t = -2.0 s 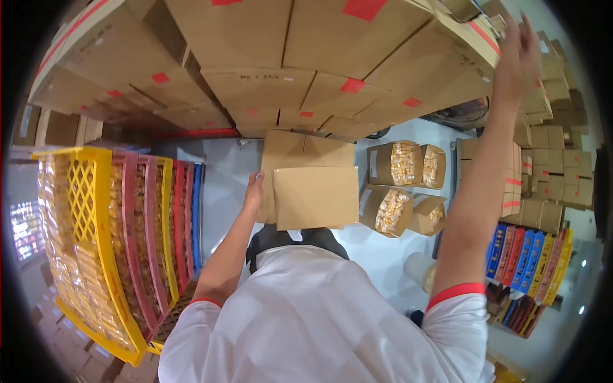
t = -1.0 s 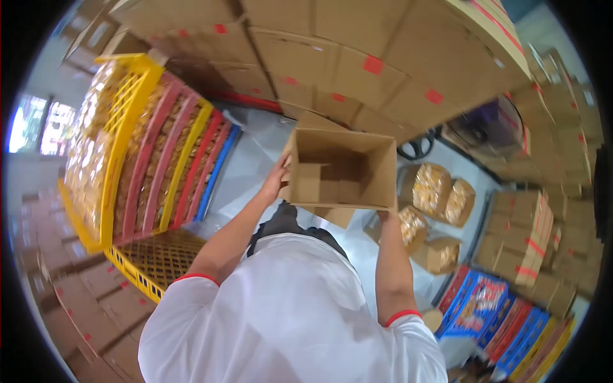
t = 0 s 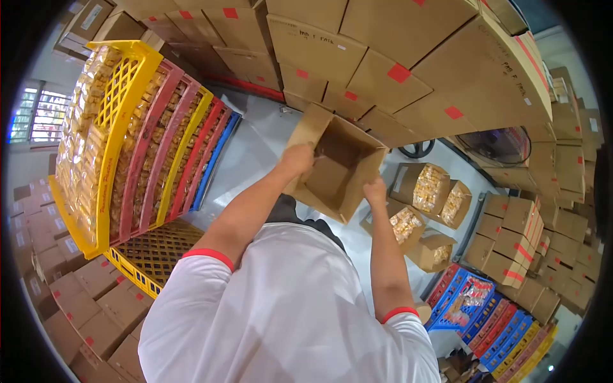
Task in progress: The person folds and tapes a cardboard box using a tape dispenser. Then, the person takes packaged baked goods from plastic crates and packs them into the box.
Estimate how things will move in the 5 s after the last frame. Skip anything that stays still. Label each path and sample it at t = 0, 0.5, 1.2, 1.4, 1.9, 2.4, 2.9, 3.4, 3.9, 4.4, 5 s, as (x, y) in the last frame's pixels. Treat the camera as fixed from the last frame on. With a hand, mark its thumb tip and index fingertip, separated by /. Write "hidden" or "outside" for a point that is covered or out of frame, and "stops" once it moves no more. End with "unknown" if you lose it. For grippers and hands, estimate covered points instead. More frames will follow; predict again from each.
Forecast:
open cardboard box: (337, 168) (338, 178) (337, 163) (336, 155) (344, 157) (349, 149) stops
bunch of packaged baked sticks: hidden hidden (90, 164) (90, 164) (90, 164) (85, 158) (82, 157) (90, 100) (375, 161) (356, 180) (350, 177)
left hand: (304, 154)/(304, 148) (294, 169)/(284, 162) (309, 186)/(312, 193) (324, 188)/(329, 194) (151, 174)/(149, 165) (87, 171)/(81, 174) (85, 172)/(76, 180) (75, 145)/(89, 122) (341, 158)/(346, 130) (333, 191)/(339, 163) (329, 189)/(337, 176)
right hand: (375, 183)/(375, 174) (378, 169)/(407, 157) (376, 150)/(390, 132) (352, 170)/(368, 154) (371, 159)/(385, 148) (107, 110)/(111, 96) (82, 127)/(95, 124) (128, 63)/(136, 65) (399, 179)/(419, 163) (362, 186)/(367, 169) (355, 187)/(360, 179)

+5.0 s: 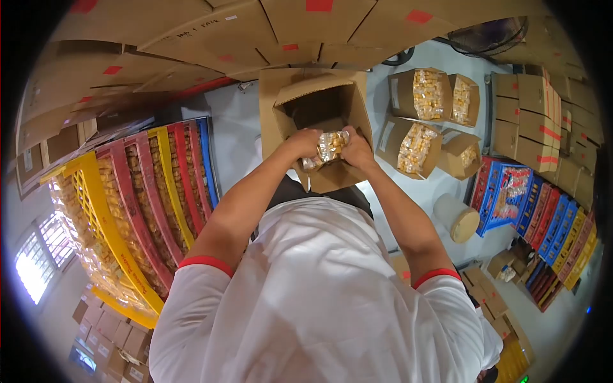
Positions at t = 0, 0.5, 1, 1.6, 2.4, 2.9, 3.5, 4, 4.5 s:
open cardboard box: (319, 124) (319, 124) (309, 125) (305, 125) (306, 132) (322, 144) (335, 138) (334, 132) (337, 132)
bunch of packaged baked sticks: (328, 148) (328, 131) (326, 122) (322, 126) (305, 137) (314, 141) (314, 136) (316, 146) (317, 145)
left hand: (316, 162)/(319, 142) (326, 151)/(324, 149) (318, 142)/(317, 142) (316, 145)/(316, 145) (315, 148)/(314, 147) (302, 131)/(293, 107) (293, 126)/(287, 100) (295, 128)/(290, 102) (296, 125)/(293, 100)
right hand: (343, 146)/(345, 132) (333, 144)/(340, 136) (327, 139)/(330, 134) (330, 157)/(336, 157) (323, 136)/(325, 132) (330, 149)/(332, 148) (328, 127)/(328, 127) (306, 143)/(311, 143) (300, 133)/(304, 136)

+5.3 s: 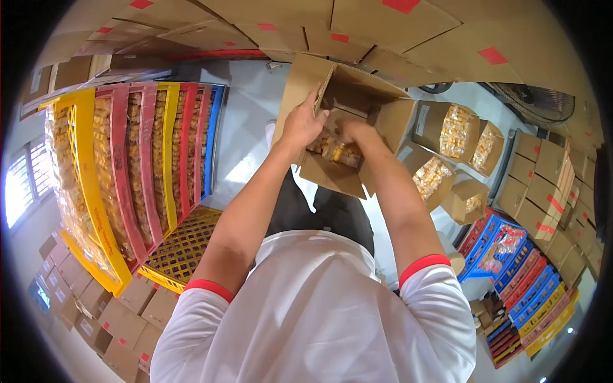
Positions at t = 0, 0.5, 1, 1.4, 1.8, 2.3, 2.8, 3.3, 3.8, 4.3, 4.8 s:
open cardboard box: (354, 129) (352, 128) (341, 130) stops
bunch of packaged baked sticks: hidden hidden (103, 251) (103, 251) (103, 249) (99, 254) (68, 194) (368, 141) (367, 112) (358, 101) (352, 105)
left hand: (322, 114)/(318, 91) (315, 116)/(309, 102) (269, 134)/(257, 116) (97, 256)/(90, 257) (101, 264)/(99, 269) (97, 267)/(99, 280) (71, 247)/(68, 225) (281, 153)/(281, 84) (334, 129)/(351, 92) (341, 103)/(361, 88) (340, 111)/(350, 105)
right hand: (338, 146)/(341, 133) (328, 155)/(336, 143) (341, 123)/(347, 108) (293, 83)/(296, 66) (76, 233)/(72, 224) (84, 252)/(85, 237) (67, 223)/(53, 184) (413, 172)/(425, 149) (388, 124)/(397, 121) (367, 107)/(375, 109) (373, 112)/(367, 116)

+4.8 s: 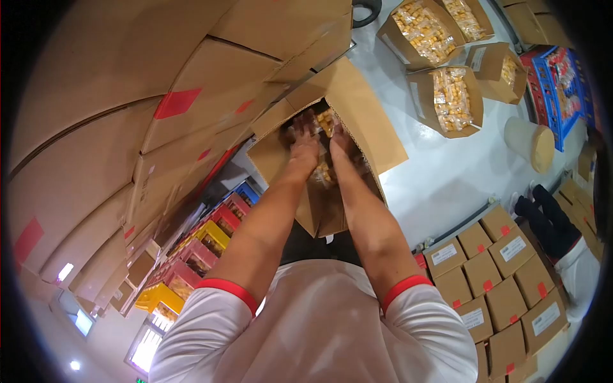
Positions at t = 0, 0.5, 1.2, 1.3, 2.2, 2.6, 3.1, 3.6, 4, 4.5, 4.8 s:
bunch of packaged baked sticks: (321, 123) (325, 122) (322, 110) (329, 108) (312, 121) (311, 119) (314, 116) stops
left hand: (315, 143)/(318, 127) (314, 138)/(312, 126) (317, 143)/(318, 127) (306, 140)/(303, 118) (269, 134)/(267, 127) (272, 134)/(271, 127) (266, 142)/(248, 125) (211, 292)/(204, 287) (220, 359)/(219, 357) (221, 352)/(223, 350) (222, 349)/(223, 344)
right hand: (335, 117)/(339, 118) (343, 134)/(340, 127) (323, 100)/(324, 111) (328, 103)/(323, 111) (322, 122)/(328, 122) (291, 124)/(312, 100) (291, 144)/(298, 120) (285, 194)/(280, 178) (179, 329)/(175, 322) (201, 343)/(196, 334) (204, 341)/(196, 329)

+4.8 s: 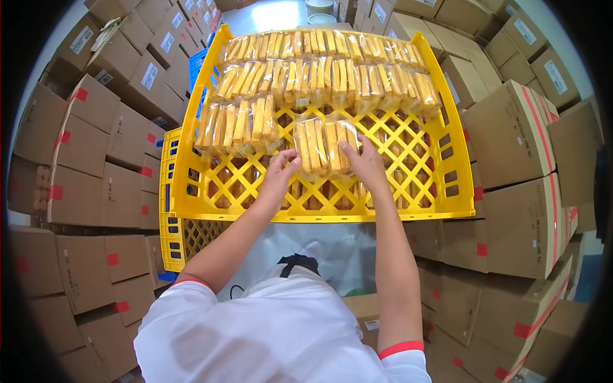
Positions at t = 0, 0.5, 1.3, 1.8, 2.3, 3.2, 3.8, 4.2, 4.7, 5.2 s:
clear pack of baked sticks: (310, 146) (341, 151) (435, 301) (410, 372) (403, 371) (397, 356) (391, 360) (386, 359) (387, 352) (387, 346)
clear pack of baked sticks: (343, 145) (391, 175) (436, 326) outside outside (381, 362) (376, 361) (377, 366) (379, 365) (368, 357)
left hand: (299, 157)/(294, 149) (342, 173)/(312, 123) (420, 312)/(459, 277) (407, 370)/(421, 371) (405, 365)/(408, 372) (402, 346)/(403, 353) (397, 352)/(394, 359) (391, 350)/(389, 358) (389, 351)/(382, 347) (384, 346)/(380, 345)
right hand: (339, 144)/(356, 134) (387, 199)/(411, 168) (420, 335)/(458, 326) outside outside (374, 364)/(375, 370) (373, 359)/(371, 367) (377, 356)/(381, 366) (381, 353)/(385, 362) (380, 343)/(381, 349)

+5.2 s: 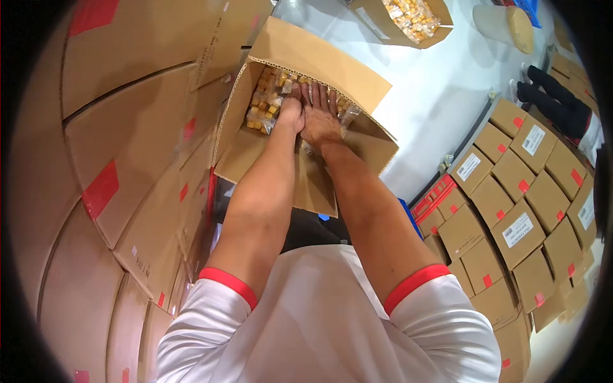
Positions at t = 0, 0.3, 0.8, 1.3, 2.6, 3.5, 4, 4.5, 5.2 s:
clear pack of baked sticks: (290, 84) (296, 84) (286, 142) stops
clear pack of baked sticks: (340, 107) (342, 109) (325, 144) stops
bunch of packaged baked sticks: (309, 361) (309, 361) (309, 361) (309, 361) (304, 365) (260, 357) (283, 156) (289, 146) (320, 164)
left hand: (295, 83)/(302, 81) (296, 82)/(302, 82) (242, 224)/(241, 209) (269, 353)/(259, 353) (316, 361)/(312, 360) (281, 336)/(247, 372) (296, 178)/(260, 159) (291, 160)/(256, 153) (295, 130)/(298, 136)
right hand: (300, 115)/(305, 85) (298, 118)/(303, 82) (287, 204)/(278, 176) (261, 270)/(245, 263) (298, 367)/(290, 362) outside/(231, 345) (288, 133)/(270, 132) (289, 137)/(283, 139) (308, 167)/(309, 140)

